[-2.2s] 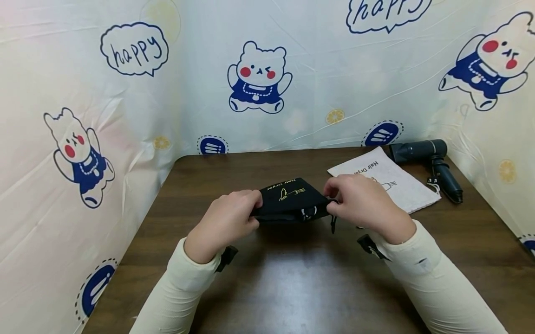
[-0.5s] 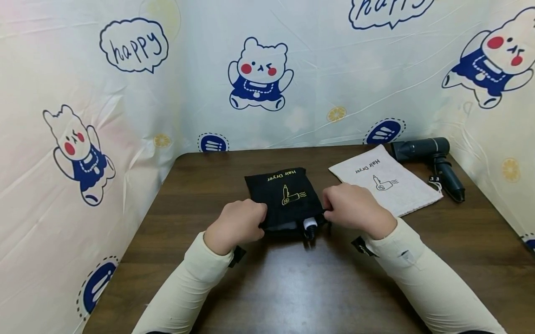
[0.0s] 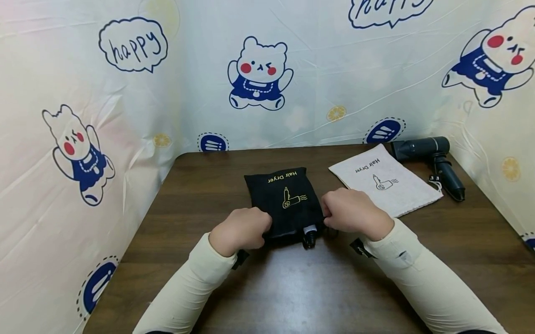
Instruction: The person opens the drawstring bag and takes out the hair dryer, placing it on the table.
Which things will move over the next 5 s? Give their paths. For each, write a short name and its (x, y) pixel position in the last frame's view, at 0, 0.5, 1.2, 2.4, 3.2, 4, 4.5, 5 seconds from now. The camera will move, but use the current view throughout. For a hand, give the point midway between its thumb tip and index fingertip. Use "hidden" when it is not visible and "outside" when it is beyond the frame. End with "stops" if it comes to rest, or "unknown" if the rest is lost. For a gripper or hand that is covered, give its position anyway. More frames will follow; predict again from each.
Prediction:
black drawstring bag: (286, 203) (285, 205) (289, 211) (282, 211) (279, 211) (275, 211) stops
white hair dryer with black cord: (309, 230) (309, 230) (309, 230) (318, 237) (319, 227) stops
left hand: (249, 238) (250, 243) (264, 182) (249, 185) (240, 187) (236, 183) stops
right hand: (322, 221) (324, 233) (312, 259) (306, 242) (309, 229) (311, 230) (313, 232) (314, 234)

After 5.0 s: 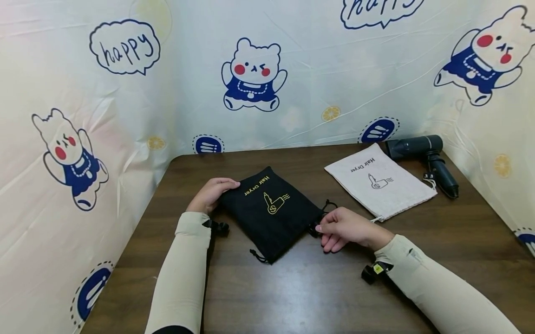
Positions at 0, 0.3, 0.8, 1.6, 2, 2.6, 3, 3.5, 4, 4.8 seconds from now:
right hand: (311, 234) (313, 235) (314, 237) (316, 240) (320, 243) (317, 240) (311, 233) stops

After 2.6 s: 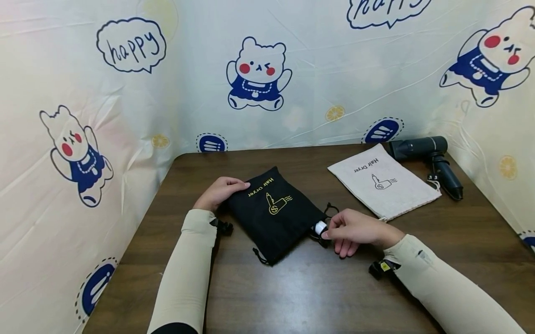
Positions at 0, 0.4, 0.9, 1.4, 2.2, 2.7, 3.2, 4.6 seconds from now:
black drawstring bag: (274, 212) (273, 213) (271, 211) (270, 211) (268, 209) stops
left hand: (239, 186) (241, 187) (238, 184) (236, 183) (235, 181) (233, 181) stops
right hand: (320, 240) (314, 233) stops

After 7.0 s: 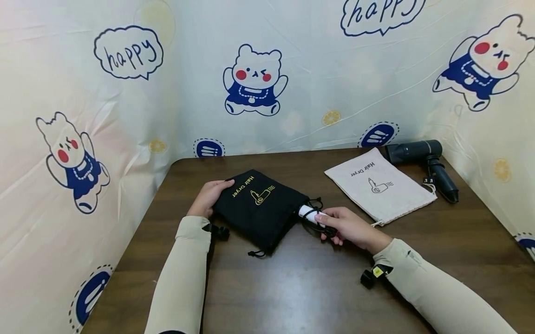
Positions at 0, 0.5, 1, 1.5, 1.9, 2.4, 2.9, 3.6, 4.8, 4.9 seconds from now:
black drawstring bag: (260, 207) (259, 207) (258, 207) (256, 205) (255, 205) (252, 204) (250, 202) stops
white hair dryer with black cord: (308, 213) (307, 213) (303, 211) (302, 211) (302, 210) (299, 209) (295, 207) (292, 207) stops
left hand: (226, 183) (225, 182) (223, 181) (220, 179) (220, 179) (217, 178) (214, 177) (213, 176) stops

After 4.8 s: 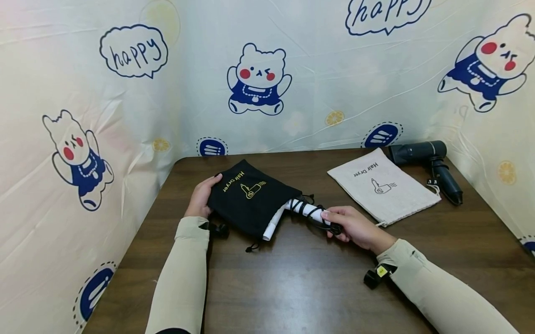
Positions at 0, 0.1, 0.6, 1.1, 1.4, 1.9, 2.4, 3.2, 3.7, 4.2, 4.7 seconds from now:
black drawstring bag: (250, 199) (250, 198) (251, 199) (252, 199) (252, 199) (263, 187) (261, 187) (258, 186) stops
left hand: (212, 174) (212, 174) (216, 177) (217, 178) (216, 178) (221, 186) (220, 191) (216, 184) stops
right hand: (314, 219) (315, 219) (318, 216) (322, 217) (323, 217) (320, 211) (320, 210) (321, 209) (321, 210) (322, 212) (322, 217)

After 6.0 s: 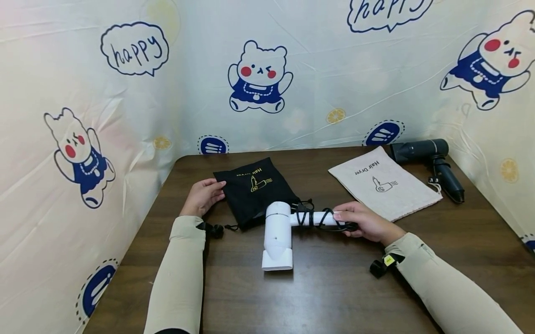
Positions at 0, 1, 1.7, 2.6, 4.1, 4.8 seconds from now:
black drawstring bag: (255, 191) (251, 191) (251, 192) (257, 194) (258, 199) (259, 202)
white hair dryer with black cord: (290, 226) (292, 209) (294, 186) (301, 170) (308, 160) (309, 161)
right hand: (327, 220) (330, 212) (325, 205) (318, 196) (314, 182) (314, 182)

